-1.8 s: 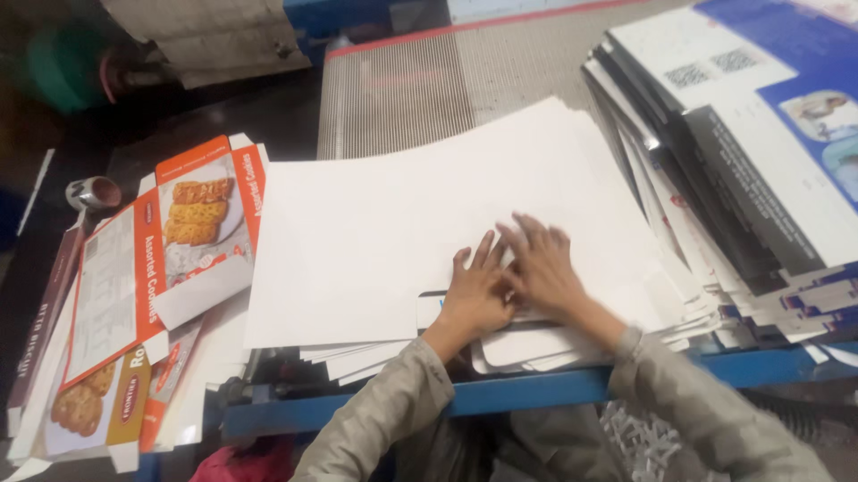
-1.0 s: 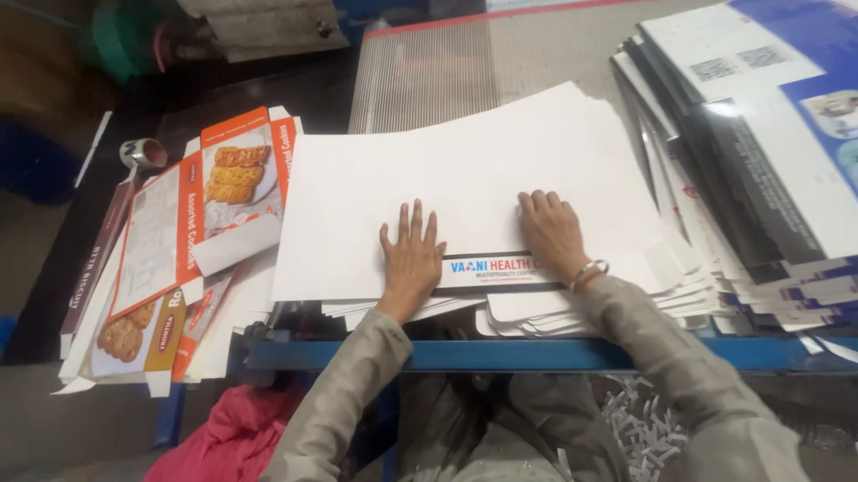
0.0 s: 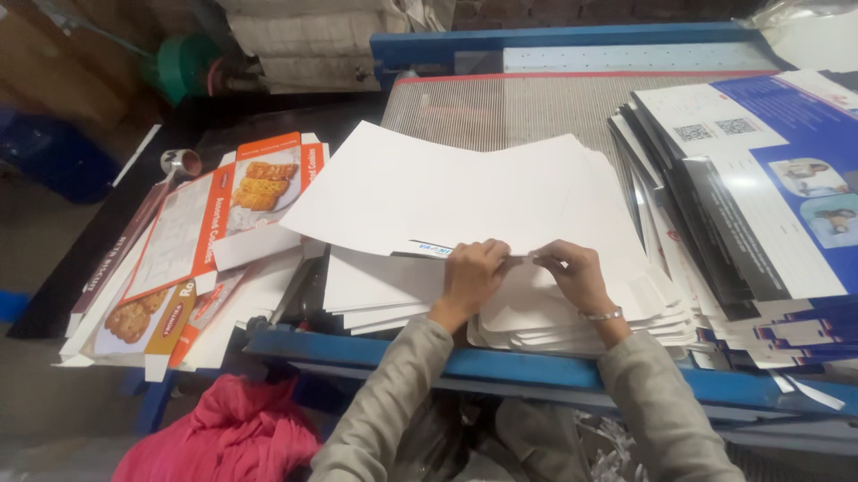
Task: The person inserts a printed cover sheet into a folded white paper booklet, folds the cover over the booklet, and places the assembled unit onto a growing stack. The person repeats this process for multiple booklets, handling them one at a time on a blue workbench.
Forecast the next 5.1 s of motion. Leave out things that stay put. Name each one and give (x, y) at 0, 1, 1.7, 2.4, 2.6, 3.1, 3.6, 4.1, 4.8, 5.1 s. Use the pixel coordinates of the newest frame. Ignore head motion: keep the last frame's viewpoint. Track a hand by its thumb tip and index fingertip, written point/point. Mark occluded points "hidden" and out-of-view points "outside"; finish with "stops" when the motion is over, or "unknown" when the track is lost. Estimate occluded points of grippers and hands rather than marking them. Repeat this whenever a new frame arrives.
printed blue and white card folder: (456, 198) (489, 79) (789, 91) (773, 168) (767, 166) (768, 170) (777, 157) (791, 166) stops
printed blue and white card folder: (402, 278) (402, 278) (402, 278) (402, 278) (402, 278) (402, 278) (402, 278) (402, 278) (470, 230) (458, 227)
left hand: (521, 259)/(507, 254) (299, 161)/(302, 128) (557, 175)/(560, 134) (508, 249)/(504, 243) (509, 252)/(507, 246) (513, 252)/(512, 256) (511, 255)/(512, 259) (524, 270)/(508, 248) (498, 296)/(483, 287) (528, 294)/(518, 287)
right hand: (537, 260)/(536, 252) (536, 256)/(578, 204) outside (692, 233)/(734, 222) (636, 192)/(675, 146) (681, 156)/(688, 133) (687, 166)/(717, 133) (645, 201)/(665, 173) (576, 329)/(573, 313) (562, 293)/(562, 286)

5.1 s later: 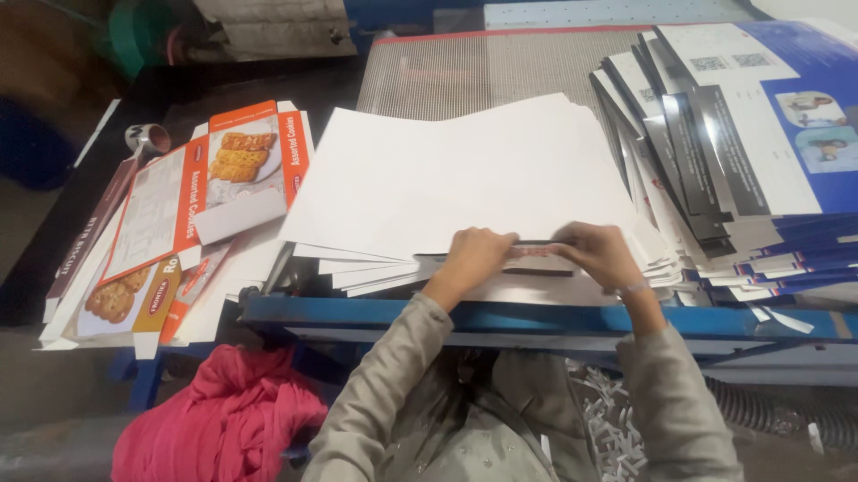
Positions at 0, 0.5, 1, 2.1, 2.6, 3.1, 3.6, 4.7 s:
printed blue and white card folder: (449, 185) (446, 183) (443, 177) (437, 176) (436, 176) (442, 180) (435, 192) (422, 195)
left hand: (520, 250)/(510, 244) (560, 260)/(562, 246) (557, 260)/(563, 247) (546, 245)/(534, 244) (550, 238)/(535, 241) (539, 229)/(520, 212) (522, 243)/(525, 202) (523, 229)/(517, 201)
right hand: (553, 248)/(554, 242) (572, 253)/(574, 240) (569, 247)/(570, 238) (766, 349)/(796, 334) (549, 250)/(554, 245) (560, 247)/(564, 251) (513, 238)/(509, 202) (525, 166)/(539, 143)

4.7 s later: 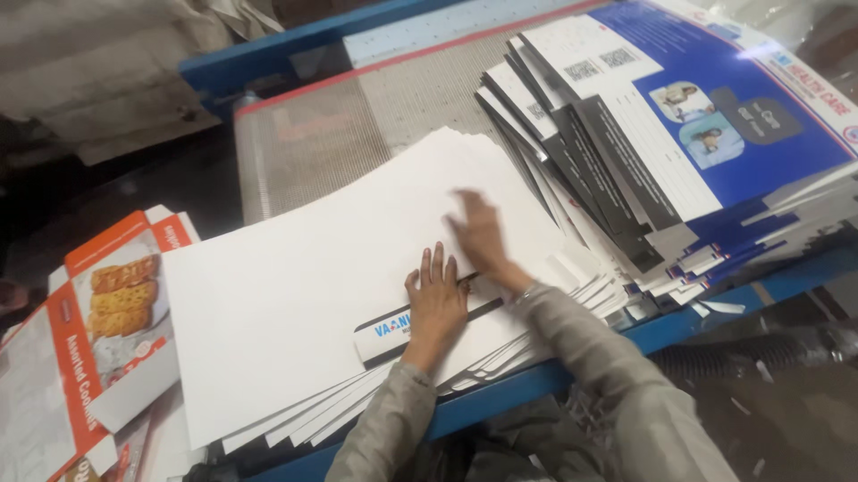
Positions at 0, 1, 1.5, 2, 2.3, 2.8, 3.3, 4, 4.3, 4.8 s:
printed blue and white card folder: (351, 284) (355, 292) (358, 292) (368, 291) (363, 287) (349, 321) (361, 363) (496, 96) (740, 93) (742, 113)
left hand: (467, 285)/(451, 256) (464, 280)/(450, 257) (464, 285)/(459, 265) (389, 300)/(365, 280) (443, 286)/(427, 259) (463, 357)/(454, 323) (442, 348)/(441, 338) (370, 147)/(370, 113) (523, 85)/(535, 94) (496, 245)/(479, 224)
right hand: (447, 220)/(454, 194) (748, 124)/(813, 74) (437, 278)/(431, 239) (441, 276)/(441, 244) (449, 284)/(441, 256) (472, 358)/(466, 335) (519, 321)/(512, 317) (641, 409)/(677, 366) (728, 270)/(751, 257) (705, 209)/(683, 189)

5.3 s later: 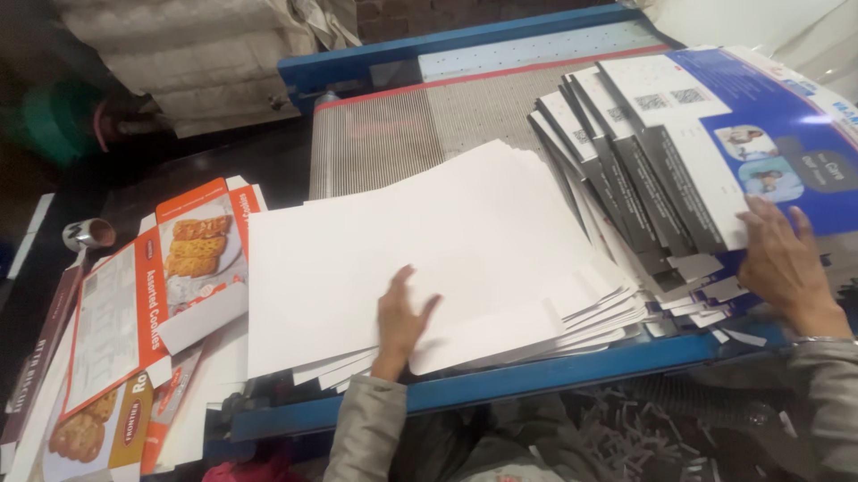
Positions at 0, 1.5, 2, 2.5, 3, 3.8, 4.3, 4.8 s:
printed blue and white card folder: (737, 147) (607, 163) stops
printed blue and white card folder: (402, 265) (368, 259) (362, 254) (368, 254) (358, 250) stops
left hand: (438, 297)/(411, 271) (469, 330)/(466, 325) (457, 330)/(452, 327) (465, 331)/(462, 325) (461, 335)/(460, 327) (463, 338)/(459, 335) (463, 335)/(458, 335) (458, 334)/(455, 334)
right hand: (745, 248)/(731, 214) (471, 324)/(465, 312) (518, 307)/(520, 281) (480, 332)/(476, 321) (461, 330)/(461, 323) (465, 325)/(463, 323) (468, 324)/(462, 313) (457, 327)/(461, 320)

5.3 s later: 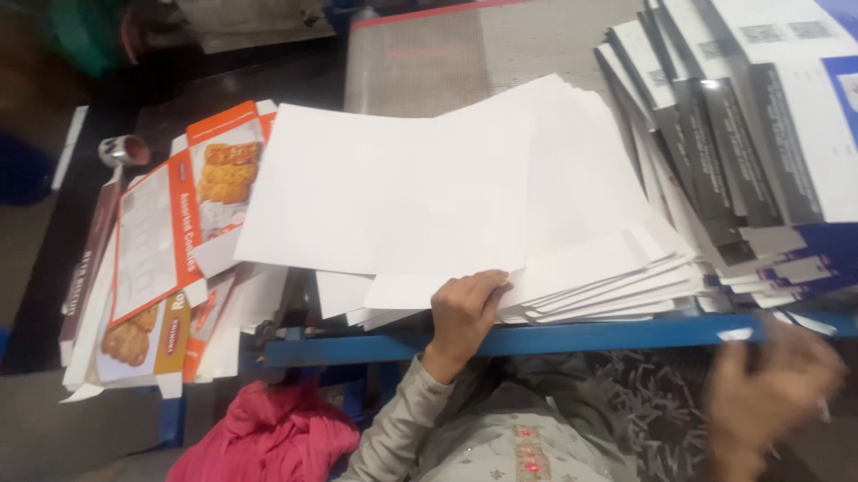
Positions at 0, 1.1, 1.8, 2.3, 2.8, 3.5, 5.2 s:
printed blue and white card folder: (391, 198) (435, 185) (417, 183) (424, 179) (441, 193) (405, 210) outside
left hand: (505, 283)/(503, 278) (525, 227)/(516, 192) (514, 239)/(515, 196) (521, 227)/(516, 201) (512, 251)/(503, 224) (536, 281)/(524, 281) (604, 249)/(591, 229)
right hand: (718, 337)/(738, 334) (569, 244)/(570, 244) (494, 218)/(495, 183) (507, 184)/(514, 158) (537, 281)/(541, 257) (530, 275)/(531, 270) (847, 227)/(829, 189)

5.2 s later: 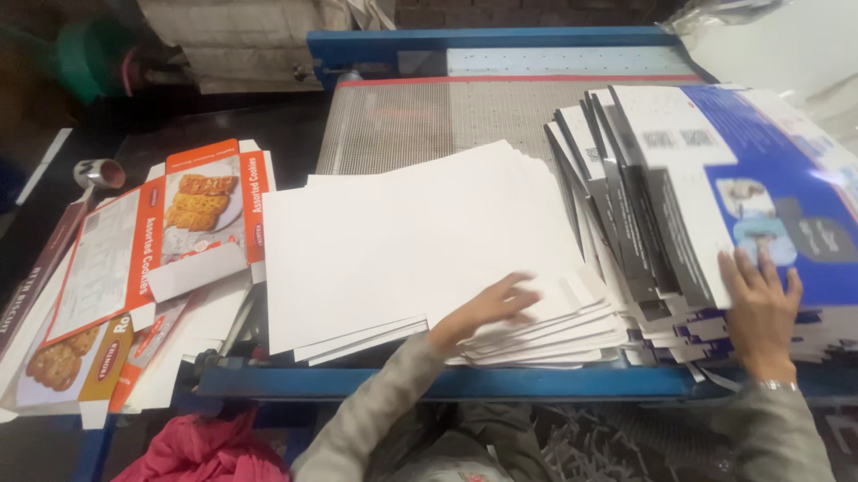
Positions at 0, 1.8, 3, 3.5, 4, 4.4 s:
printed blue and white card folder: (731, 194) hidden (609, 195) stops
printed blue and white card folder: (418, 254) (418, 254) (359, 234) (350, 250) stops
left hand: (536, 293)/(531, 277) (522, 331)/(489, 272) (425, 326)/(420, 312) (435, 317)/(429, 314) (429, 317)/(428, 312) (428, 317)/(430, 309)

